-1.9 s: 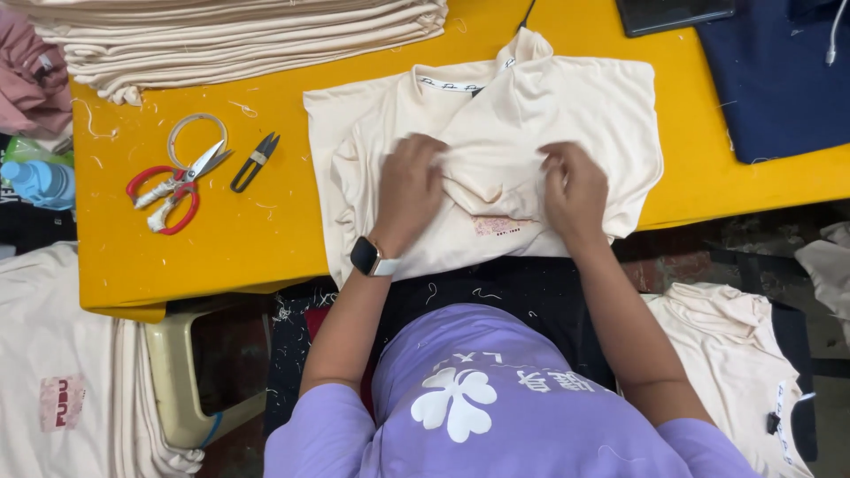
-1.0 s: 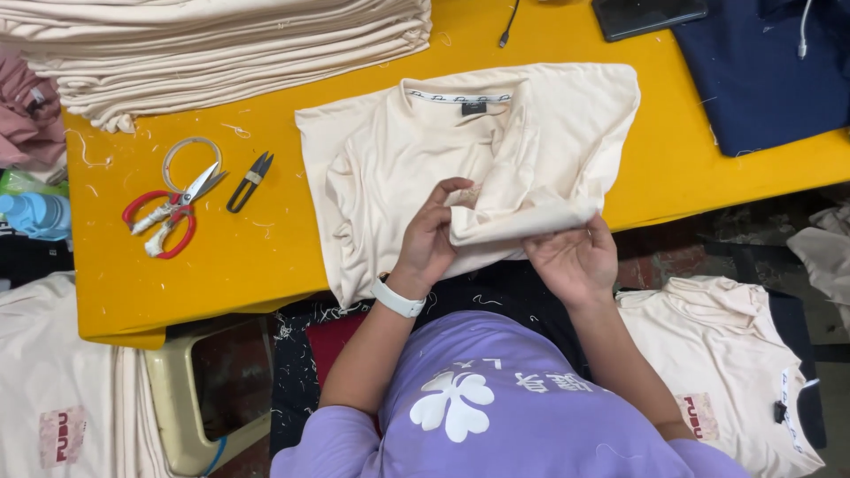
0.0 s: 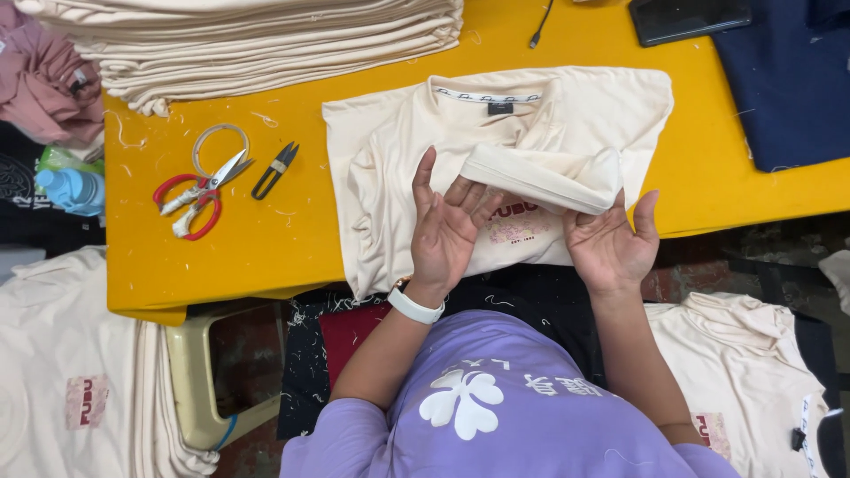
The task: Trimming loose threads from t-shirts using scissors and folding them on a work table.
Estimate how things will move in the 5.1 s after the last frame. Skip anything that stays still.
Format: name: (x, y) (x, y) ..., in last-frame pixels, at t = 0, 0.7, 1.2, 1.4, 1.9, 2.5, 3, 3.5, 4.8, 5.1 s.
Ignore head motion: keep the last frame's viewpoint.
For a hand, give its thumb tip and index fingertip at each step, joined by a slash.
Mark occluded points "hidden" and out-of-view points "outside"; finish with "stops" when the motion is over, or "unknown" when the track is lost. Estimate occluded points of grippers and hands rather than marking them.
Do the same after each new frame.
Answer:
red-handled scissors: (205, 191) (205, 191) (205, 191) (205, 191) (205, 191) (176, 185) (446, 191) (472, 229) (494, 222) (494, 228)
left hand: (434, 197)/(429, 155) (502, 237)/(490, 199) (454, 206)/(456, 186) (486, 252)/(502, 230) (489, 210)/(495, 181) (193, 200)/(169, 199) (475, 220)/(456, 185) (472, 258)/(468, 227) (484, 256)/(488, 227) (482, 262)/(487, 237)
right hand: (658, 198)/(623, 174) (696, 193)/(619, 152) (595, 232)/(545, 166) (614, 184)/(565, 139) (564, 168)/(588, 140) (495, 186)/(515, 148) (498, 196)/(522, 148) (520, 194)/(551, 142) (531, 199)/(557, 154) (540, 193)/(557, 162)

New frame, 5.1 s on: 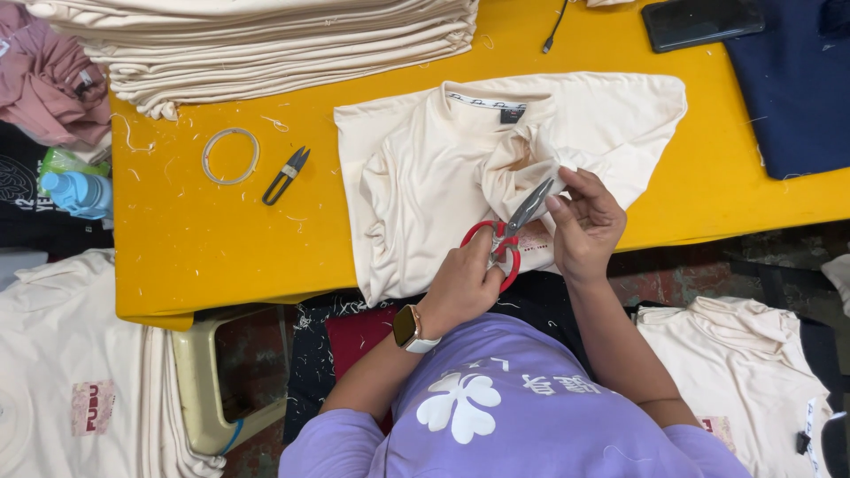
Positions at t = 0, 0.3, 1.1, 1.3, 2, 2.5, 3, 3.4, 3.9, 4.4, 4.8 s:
red-handled scissors: (505, 236) (511, 231) (472, 203) (480, 202) (492, 238) (499, 234) (481, 191) (478, 218) (483, 229) (510, 230) (514, 229)
left hand: (492, 269)/(496, 244) (497, 266)/(502, 236) (508, 224)/(485, 194) (511, 218)/(488, 198) (482, 269)/(483, 245) (489, 266)/(494, 242) (518, 210)/(491, 188) (512, 238)/(490, 221) (507, 251)/(489, 232) (501, 262)/(501, 234) (504, 262)/(508, 233)
right hand: (550, 202)/(568, 171) (544, 204)/(570, 164) (517, 222)/(563, 160) (533, 212)/(569, 157) (531, 206)/(564, 161) (533, 205)/(566, 162) (521, 216)/(561, 166) (559, 192)/(593, 145) (569, 188)/(594, 155) (548, 204)/(583, 163) (549, 208)/(584, 166)

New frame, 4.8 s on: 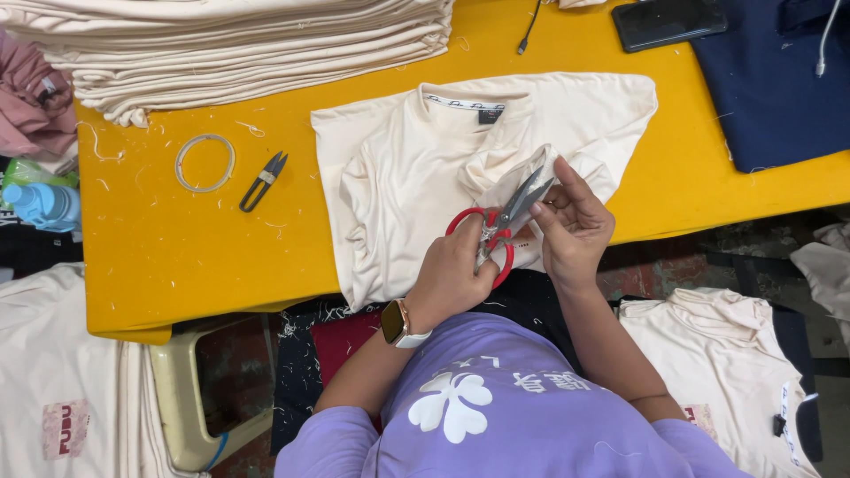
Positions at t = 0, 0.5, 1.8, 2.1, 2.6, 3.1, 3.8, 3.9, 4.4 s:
red-handled scissors: (495, 228) (497, 229) (475, 235) (464, 208) (494, 190) (497, 193) (471, 211) (499, 223) (459, 183)
left hand: (487, 261)/(490, 232) (487, 264)/(492, 231) (471, 267)/(475, 232) (491, 231)/(478, 187) (527, 224)/(515, 178) (529, 229)/(519, 177) (510, 228)/(475, 198) (519, 235)/(491, 204) (489, 199)/(483, 180)
right hand: (530, 206)/(563, 164) (528, 207)/(563, 165) (540, 203)/(566, 156) (533, 210)/(564, 158) (525, 226)/(566, 171) (529, 229)/(566, 173) (528, 192)/(540, 180) (529, 189)/(542, 182) (571, 194)/(566, 217)

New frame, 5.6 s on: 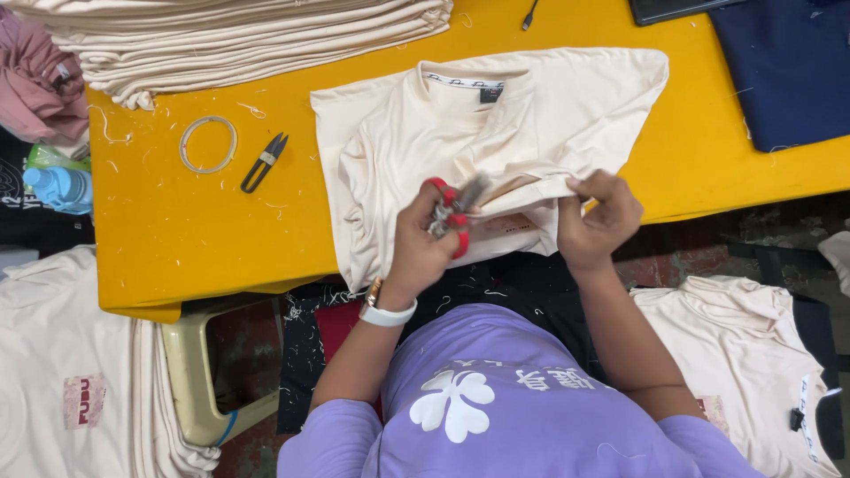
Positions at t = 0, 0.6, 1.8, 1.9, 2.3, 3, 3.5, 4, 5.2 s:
red-handled scissors: (452, 212) (473, 220) (431, 170) (434, 170) (420, 168) (271, 196) (250, 206) (308, 149) (363, 174)
thin tape roll: (209, 145) (209, 145) (209, 145) (209, 145) (209, 145) (209, 145) (209, 145) (311, 114) (430, 160)
left hand: (472, 229)/(461, 203) (480, 233)/(477, 223) (445, 188)/(435, 168) (444, 191)/(435, 172) (426, 190)/(417, 165) (270, 210)/(256, 200) (259, 218)/(240, 204) (348, 145)/(327, 135) (348, 196)/(360, 166)
right hand: (565, 177)/(571, 190) (550, 195)/(555, 189) (491, 154)/(499, 151) (477, 182)/(484, 164) (476, 195)/(485, 156) (475, 197)/(487, 161) (478, 175)/(483, 148) (468, 153)/(468, 140) (446, 145)/(443, 146)

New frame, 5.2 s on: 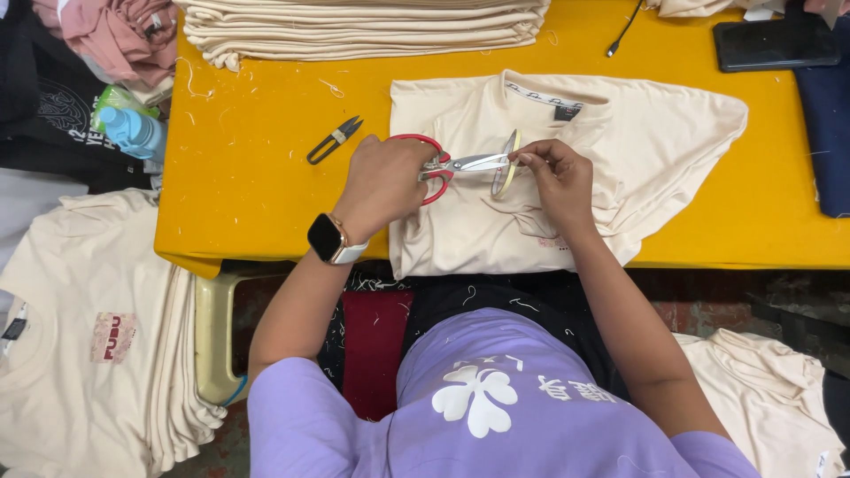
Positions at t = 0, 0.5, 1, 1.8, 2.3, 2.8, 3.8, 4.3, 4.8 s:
cream FUBU t-shirt: (547, 173) (547, 173) (547, 173) (547, 173) (544, 174) (582, 177) (583, 161) (596, 170) (603, 170)
red-handled scissors: (442, 166) (455, 164) (504, 142) (386, 120) (264, 134) (263, 147) stops
thin tape roll: (505, 165) (505, 165) (464, 140) (386, 93) (219, 128) (229, 137) stops
left hand: (417, 185)/(433, 159) (425, 179)/(444, 155) (513, 167)/(502, 143) (397, 143)/(381, 113) (269, 156)/(254, 144) (318, 134)/(307, 151) (352, 77)/(345, 63) (530, 94)/(525, 95) (529, 112)/(532, 115)
right hand: (523, 153)/(519, 153) (527, 149)/(525, 147) (553, 162)/(561, 163) (533, 202)/(534, 187) (524, 180)/(526, 176) (837, 198)/(822, 196) (440, 172)/(472, 91) (628, 167)/(630, 148) (569, 199)/(559, 189)

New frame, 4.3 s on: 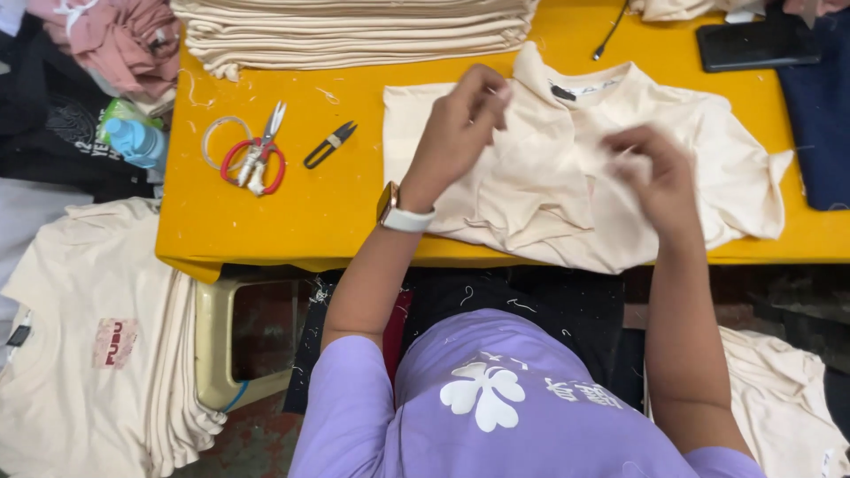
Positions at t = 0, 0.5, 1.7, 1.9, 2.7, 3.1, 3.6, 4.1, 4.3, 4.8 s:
cream FUBU t-shirt: (578, 166) (588, 168) (593, 162) (590, 161) (591, 168) (595, 165) (606, 173) (586, 168) (588, 171) (597, 172)
red-handled scissors: (259, 153) (259, 153) (259, 153) (259, 153) (259, 153) (259, 153) (259, 153) (259, 153) (260, 151) (418, 183)
left hand: (508, 93)/(505, 95) (514, 114)/(518, 117) (439, 194)/(449, 161) (443, 199)/(448, 164) (500, 228)/(496, 209) (467, 216)/(467, 195) (541, 190)/(560, 207) (403, 192)/(408, 173) (264, 173)/(238, 161) (428, 205)/(425, 176)
right hand: (608, 163)/(610, 145) (556, 197)/(546, 188) (627, 206)/(612, 186) (632, 205)/(609, 183) (667, 206)/(639, 242) (633, 223)/(557, 175) (620, 134)/(602, 104) (612, 177)/(640, 139) (550, 181)/(593, 135) (502, 184)/(526, 157)

